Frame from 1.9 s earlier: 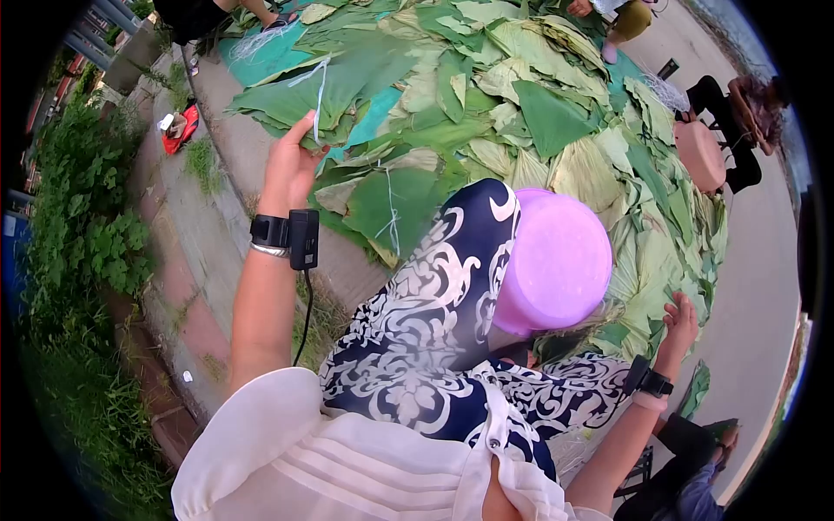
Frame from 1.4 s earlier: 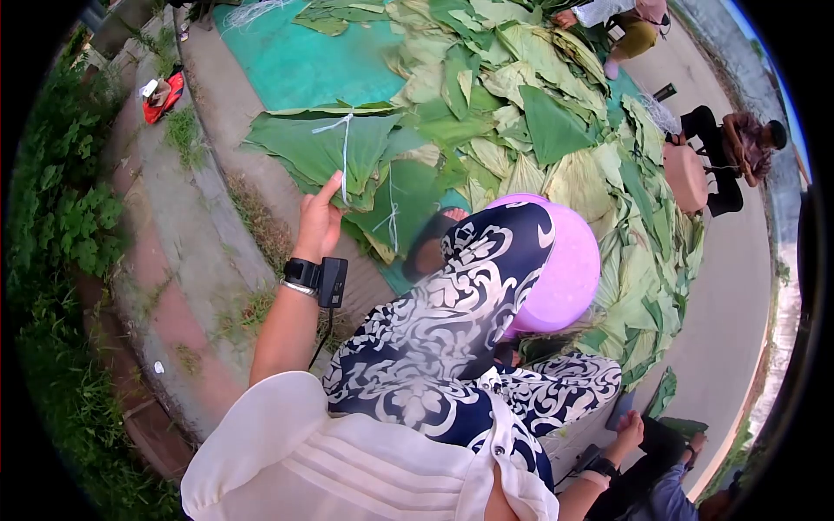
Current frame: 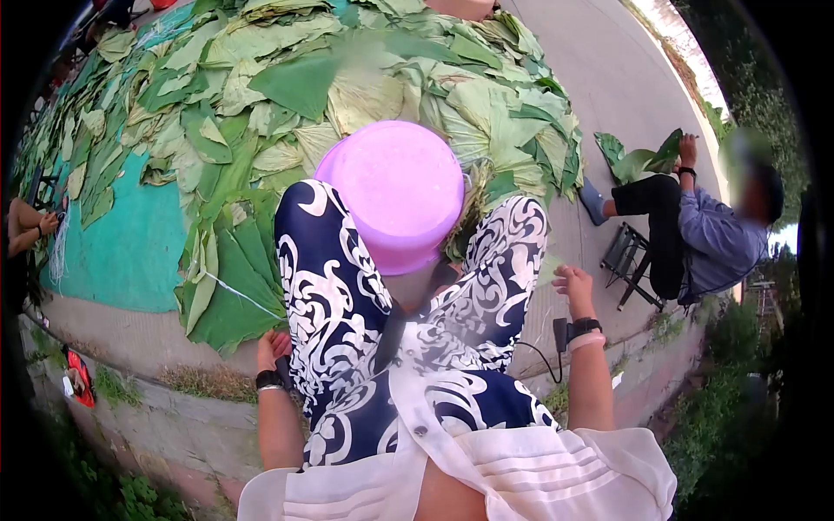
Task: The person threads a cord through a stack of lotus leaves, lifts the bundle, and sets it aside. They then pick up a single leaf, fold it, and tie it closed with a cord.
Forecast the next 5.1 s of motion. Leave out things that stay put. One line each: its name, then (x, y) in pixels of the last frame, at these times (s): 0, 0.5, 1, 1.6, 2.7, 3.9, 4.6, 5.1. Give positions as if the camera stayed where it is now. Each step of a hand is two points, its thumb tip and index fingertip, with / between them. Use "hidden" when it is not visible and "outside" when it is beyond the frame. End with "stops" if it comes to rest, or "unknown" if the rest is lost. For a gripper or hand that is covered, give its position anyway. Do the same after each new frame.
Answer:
tied bundle of lotus leaves: (237, 283) (241, 308) stops
white plastic cord with a frayed end: hidden hidden hidden hidden (496, 327) (587, 302) (590, 260) (582, 260)
left hand: (270, 327)/(274, 330) (167, 238)/(173, 228) (427, 147)/(427, 151) (429, 180)/(423, 183) (431, 196)/(425, 197) (589, 291)/(577, 302) (586, 261)/(583, 269) (579, 258)/(576, 266)
right hand: (565, 268)/(559, 269) (534, 285)/(528, 289) (557, 231)/(550, 233) (512, 334)/(509, 336) (501, 319)/(499, 322) (594, 312)/(585, 311) (550, 315)/(541, 313) (534, 316)/(541, 316)

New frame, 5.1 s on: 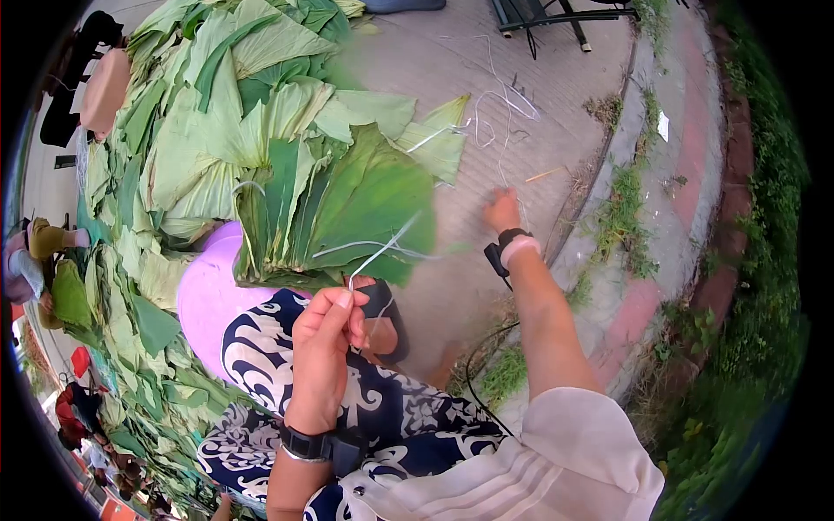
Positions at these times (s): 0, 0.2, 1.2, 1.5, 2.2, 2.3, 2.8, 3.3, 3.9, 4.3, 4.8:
white plastic cord with a frayed end: (365, 264) (363, 265) (359, 275) (341, 285) (312, 326) (288, 318) (299, 330) (322, 345) (319, 365) (319, 375) (311, 374)
thin white plastic cord: (503, 169) (504, 171) (487, 213) (470, 233) (417, 268) (408, 273) (363, 303) (373, 241) (382, 272) (370, 278) (348, 298)
left hand: (344, 295)/(361, 301) (344, 292)/(360, 296) (338, 295)/(348, 289) (325, 307)/(337, 300) (292, 336)/(304, 329) (288, 341)/(302, 334) (293, 343)/(300, 341) (308, 359)/(320, 362) (307, 358)/(319, 361) (317, 377)/(293, 329) (305, 376)/(321, 375)
right hand: (486, 207)/(495, 191) (491, 205)/(495, 193) (488, 254)/(481, 244) (499, 282)/(477, 269) (421, 383)/(420, 373) (421, 379)/(420, 369) (304, 361)/(307, 340) (339, 327)/(337, 318) (342, 381)/(328, 347) (330, 375)/(321, 359) (318, 379)/(314, 363)

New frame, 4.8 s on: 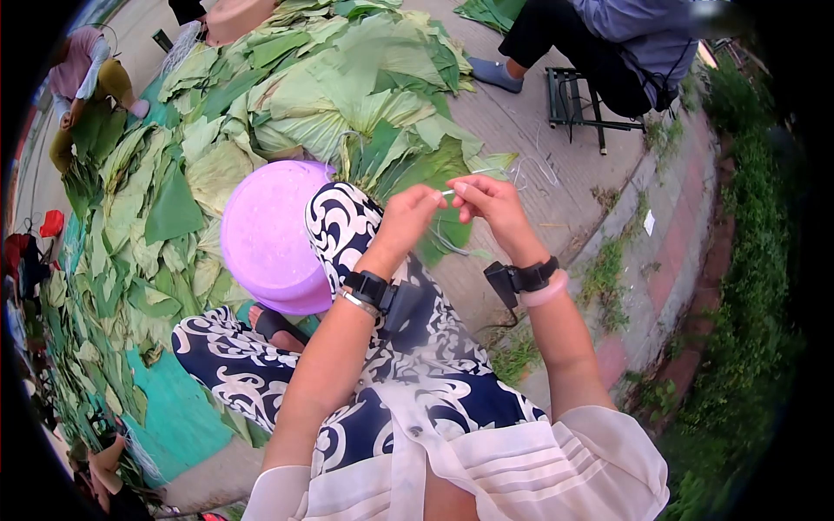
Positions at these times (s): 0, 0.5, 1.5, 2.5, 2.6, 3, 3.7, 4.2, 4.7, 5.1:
thin white plastic cord: (456, 190) (449, 202) (437, 184) (440, 193) (440, 194) (445, 197) (446, 186) (450, 188) stops
right hand: (461, 185)/(452, 186) (462, 207)/(453, 212) (444, 203)/(446, 199) (446, 203)/(449, 199) (447, 202)/(449, 198) (451, 202)/(454, 202) (456, 189)/(451, 191) (453, 187)/(451, 189) (451, 190)/(448, 190) (458, 184)/(452, 187)

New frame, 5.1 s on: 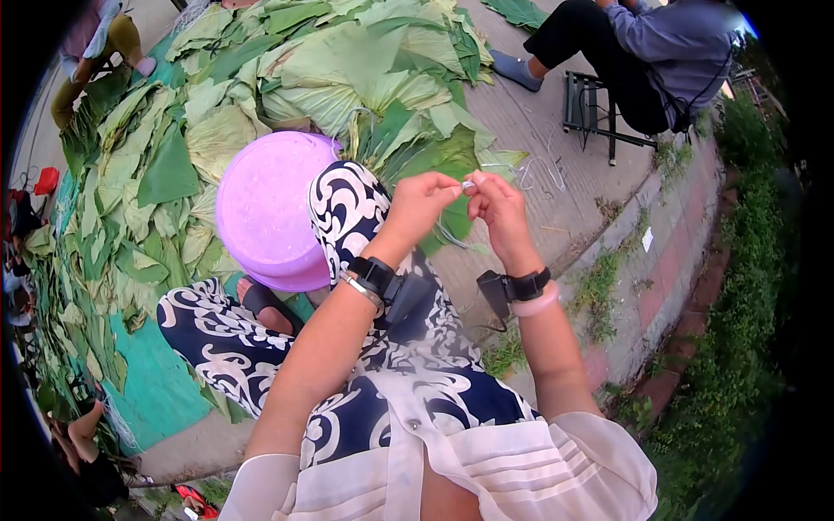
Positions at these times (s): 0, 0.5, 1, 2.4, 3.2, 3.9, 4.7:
white plastic cord with a frayed end: (463, 185) (457, 184) (453, 176) (271, 166) (282, 242) (301, 255) (275, 243)
thin white plastic cord: (470, 184) (466, 183) (486, 166) (401, 151) (282, 154) (250, 221) (258, 167)
left hand: (458, 191)/(456, 193) (455, 186)/(451, 191) (443, 178)/(445, 183) (215, 191)/(221, 175) (276, 271)/(281, 270) (302, 271)/(301, 275) (299, 270)/(298, 273)
right hand: (478, 179)/(470, 181) (476, 178)/(471, 179) (493, 179)/(487, 175) (471, 149)/(470, 148) (234, 118)/(221, 100) (361, 98)/(357, 91) (510, 190)/(513, 182)

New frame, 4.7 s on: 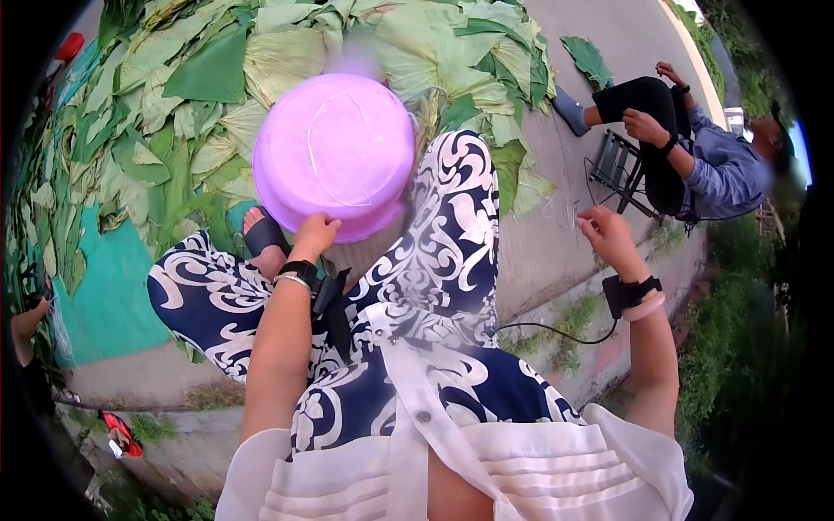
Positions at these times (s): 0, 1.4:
thin white plastic cord: (334, 102) (315, 107)
right hand: (581, 223)/(582, 218) (664, 172)/(674, 166)

